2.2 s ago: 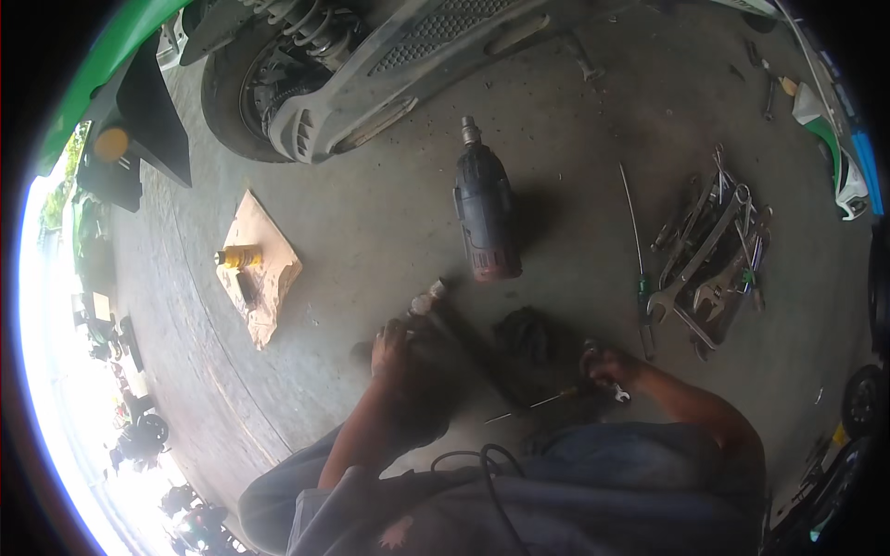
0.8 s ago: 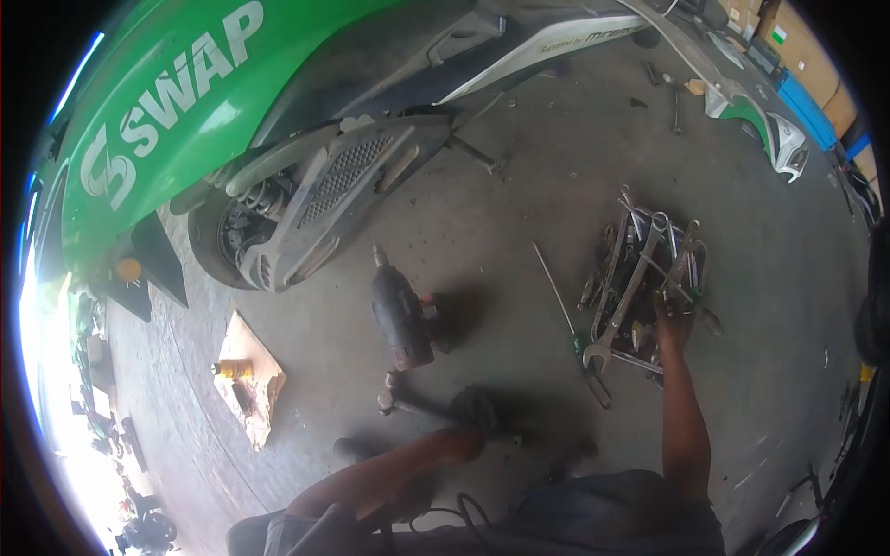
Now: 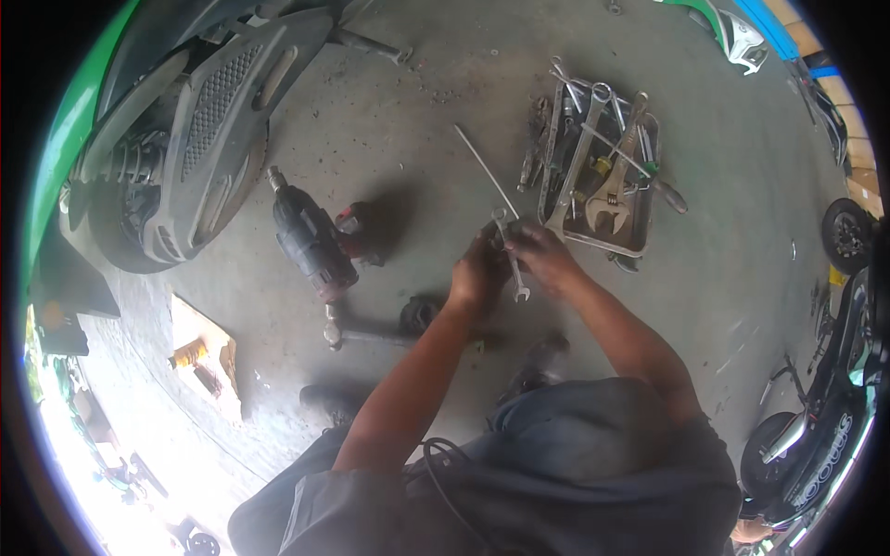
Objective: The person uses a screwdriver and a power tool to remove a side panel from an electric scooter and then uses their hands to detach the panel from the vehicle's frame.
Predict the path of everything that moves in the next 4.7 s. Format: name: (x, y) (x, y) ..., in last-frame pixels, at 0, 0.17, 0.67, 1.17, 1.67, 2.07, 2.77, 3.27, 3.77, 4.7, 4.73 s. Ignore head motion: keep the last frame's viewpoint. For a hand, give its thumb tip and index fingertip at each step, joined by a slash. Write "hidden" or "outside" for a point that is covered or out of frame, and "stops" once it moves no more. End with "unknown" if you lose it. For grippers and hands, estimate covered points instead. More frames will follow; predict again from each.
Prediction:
cordless impact wrench: (314, 239) (314, 239) (314, 239) (314, 239) (338, 226) (384, 193) (240, 455) outside (113, 468) (59, 177) (60, 158)
yellow-handled screwdriver: (601, 165) (601, 165) (601, 165) (611, 147) (627, 116) (562, 206) (409, 396) (165, 505) (107, 395) (63, 312) (63, 292)
ball-peen hammer: (382, 334) (382, 334) (382, 334) (382, 334) (382, 334) (341, 311) (397, 477) hidden (62, 429) (58, 322) (59, 297)
small silver combination wrench: (512, 259) (514, 262) (567, 206) hidden hidden hidden hidden hidden hidden hidden hidden
left hand: (493, 236)/(505, 228) (495, 251)/(491, 231) (510, 240)/(509, 238) (567, 279)/(554, 249) (314, 200)/(288, 188) (344, 187)/(336, 184) (224, 483)/(240, 472) outside (122, 517)/(125, 510) (54, 183)/(60, 170) (56, 167)/(62, 155)
right hand: (510, 239)/(507, 232) (515, 240)/(503, 235) (569, 211)/(563, 203) (591, 155)/(610, 147) (573, 158)/(578, 155) (422, 328)/(413, 313) (489, 389)/(487, 319) (217, 521)/(226, 466) (121, 411)/(133, 406) (62, 331)/(74, 347) (60, 321)/(71, 338)

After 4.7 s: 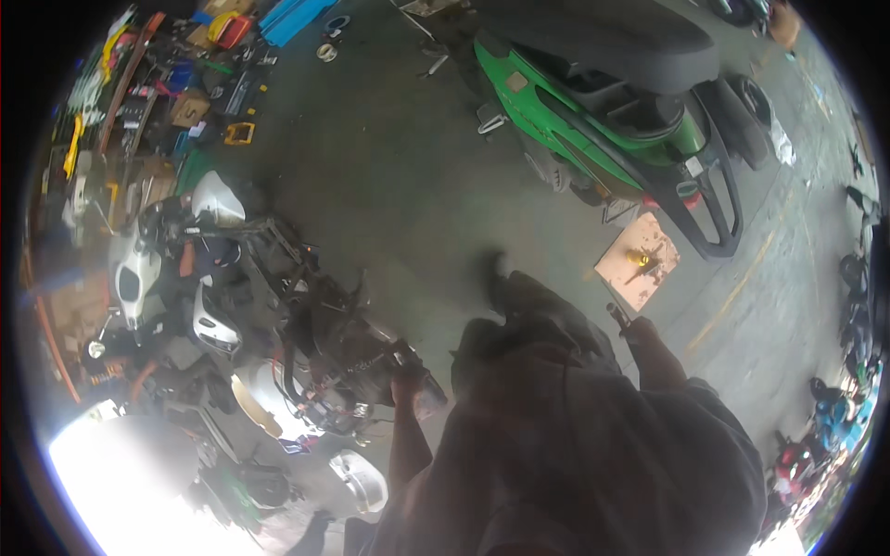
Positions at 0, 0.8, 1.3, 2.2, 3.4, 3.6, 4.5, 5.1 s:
cordless impact wrench: (420, 382) (417, 102) (470, 144) (486, 162) (479, 166) stops
yellow-handled screwdriver: (619, 309) (483, 266) (502, 224) (490, 183) stops
ball-peen hammer: (619, 321) (472, 267) (503, 230) (496, 210) stops
left hand: (438, 377)/(428, 369) (408, 133)/(415, 114) (462, 162)/(469, 150) (512, 153)/(511, 162) (517, 135)/(520, 127) (517, 130)/(522, 120) (528, 123)/(535, 112) (528, 124)/(537, 113)
right hand: (627, 344)/(641, 336) (462, 284)/(470, 299) (494, 244)/(495, 248) (476, 160)/(490, 166) (473, 162)/(485, 164) (470, 171)/(482, 172) stops

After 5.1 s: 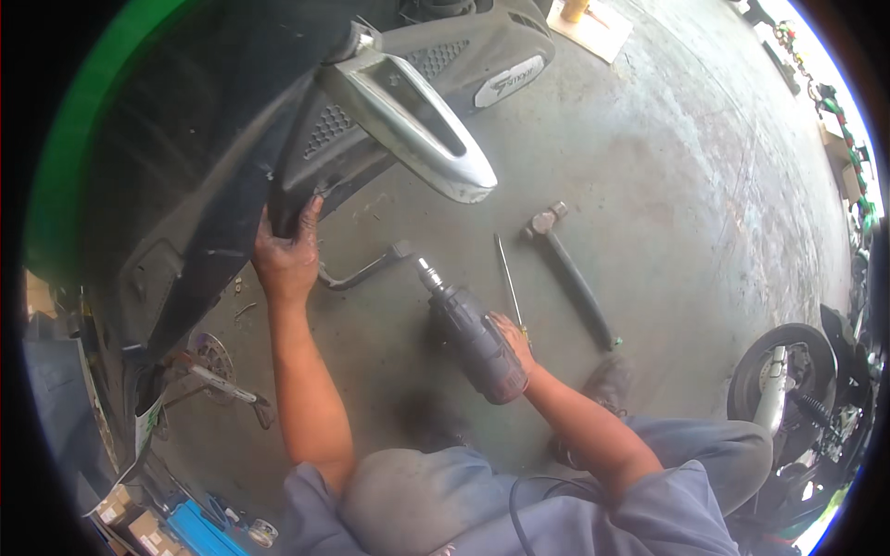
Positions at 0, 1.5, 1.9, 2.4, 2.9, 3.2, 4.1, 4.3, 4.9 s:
yellow-handled screwdriver: (512, 292) (512, 292) (518, 284) (522, 227) (573, 204) (591, 199) (477, 192) (534, 158) (554, 195)
dark grey scooter side panel with silver badge: (382, 125) (407, 140) (460, 73) stops
left hand: (319, 196)/(282, 179) (373, 232)/(339, 230) (360, 262)/(329, 258) (469, 102)/(430, 25) (462, 96)/(417, 35) (460, 100)/(414, 42) (462, 92)/(409, 29) (470, 86)/(414, 36) (459, 110)/(411, 31)
right hand: (466, 343)/(465, 320) (510, 299)/(507, 281) (522, 337)/(538, 325) (522, 282)/(530, 271) (593, 256)/(579, 278) (599, 243)/(590, 265) (471, 230)/(478, 228) (528, 200)/(524, 205) (585, 234)/(582, 237)

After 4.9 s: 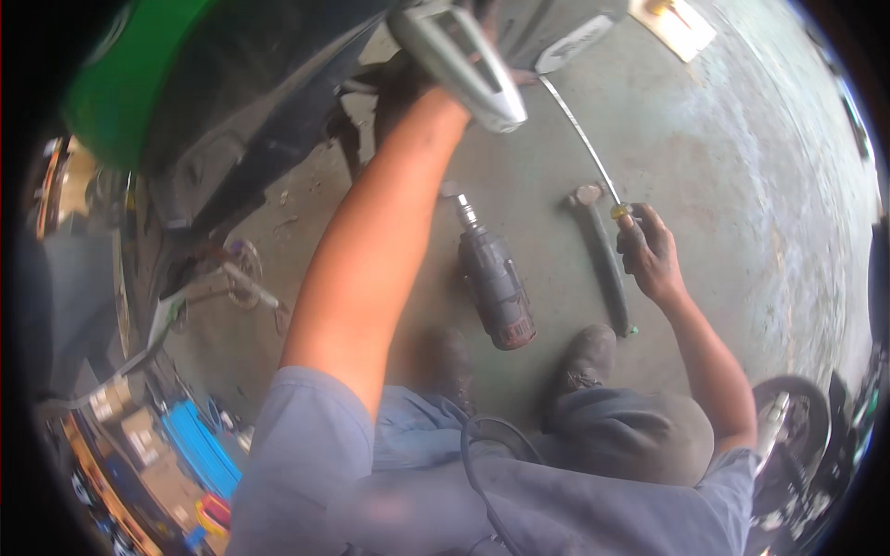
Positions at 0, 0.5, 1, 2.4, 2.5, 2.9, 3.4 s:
yellow-handled screwdriver: (602, 170) (604, 196) (602, 186) (596, 184) (600, 185) (597, 192) (530, 186)
left hand: (530, 73)/outside (523, 76)/(508, 44) (352, 136)/(346, 135) (580, 123)/(584, 129) (582, 121)/(587, 126) (568, 104)/(581, 117) (428, 205)/(388, 188)
right hand: (625, 217)/(623, 220) (618, 240)/(602, 247) (628, 227)/(597, 246) (631, 219)/(607, 254) (632, 217)/(609, 252) (620, 199)/(600, 240) (528, 215)/(513, 242)

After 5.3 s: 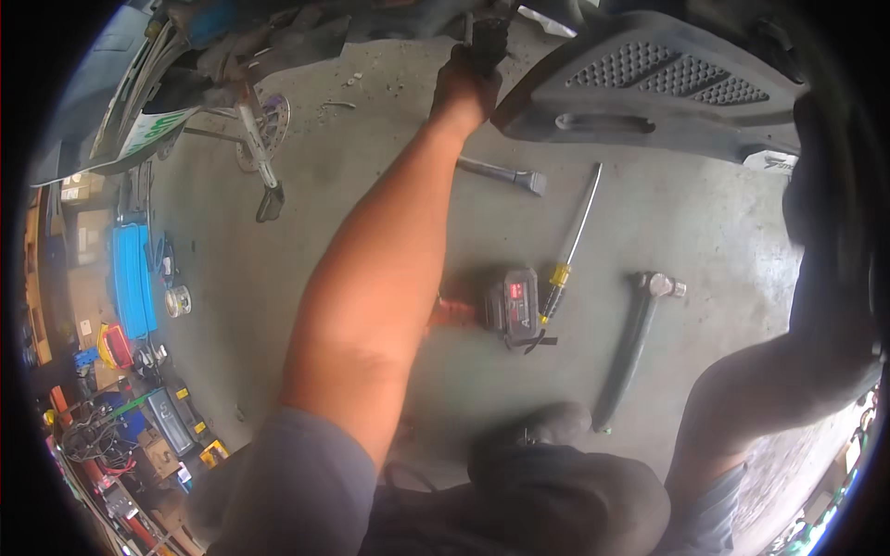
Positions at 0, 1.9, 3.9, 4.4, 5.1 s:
dark grey scooter side panel with silver badge: (674, 95) (674, 95) (705, 93) (707, 101) (716, 110)
left hand: (497, 67)/(489, 56) (587, 293)/(580, 281) (671, 105)/(656, 43) (653, 82)/(609, 5) (659, 83)/(618, 2)
right hand: (824, 206)/(803, 181) (752, 148)/(766, 166) (770, 173)/(749, 159) (731, 155)/(786, 158) (545, 285)/(572, 266)

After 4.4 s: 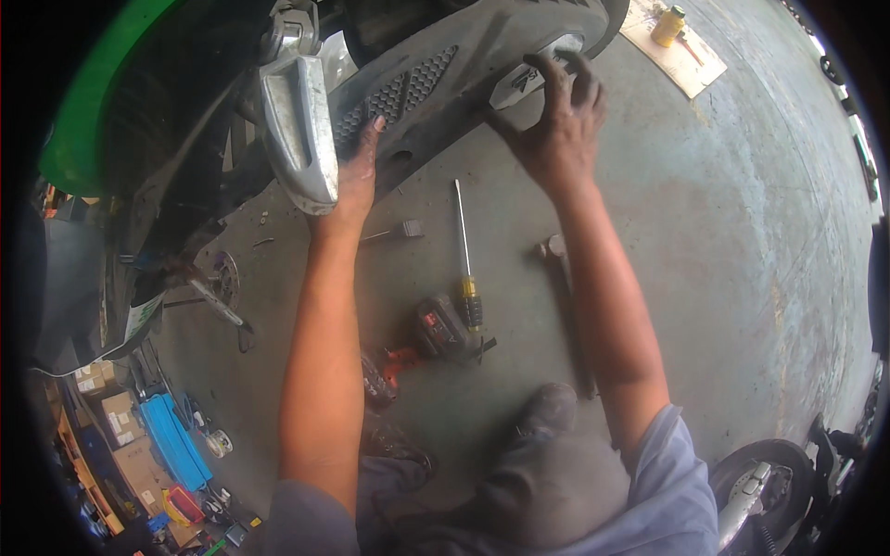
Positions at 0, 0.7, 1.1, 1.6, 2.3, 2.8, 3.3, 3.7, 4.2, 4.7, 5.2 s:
yellow-handled screwdriver: (466, 267) (471, 261) (512, 264) (528, 247) (519, 238) (531, 241) (532, 247) (524, 238) (513, 235) (425, 212) (438, 146)
dark grey scooter side panel with silver badge: (456, 81) (454, 85) (466, 65) stops
left hand: (383, 119)/(322, 99) (387, 116)/(325, 91) (464, 112)/(441, 12) (471, 114)/(431, 8) (466, 109)/(408, 17) (479, 111)/(417, 21) (473, 100)/(419, 17) (468, 96)/(413, 18) (465, 104)/(415, 20) (390, 265)/(368, 243) (431, 200)/(405, 187)
right hand: (498, 104)/(540, 59) (467, 299)/(485, 270) (523, 315)/(529, 301) (541, 297)/(528, 289) (543, 289)/(517, 308) (566, 295)/(532, 317) (575, 297)/(542, 322) (576, 292)/(534, 324) (549, 279)/(512, 323) (405, 250)/(393, 253) (518, 118)/(530, 112)

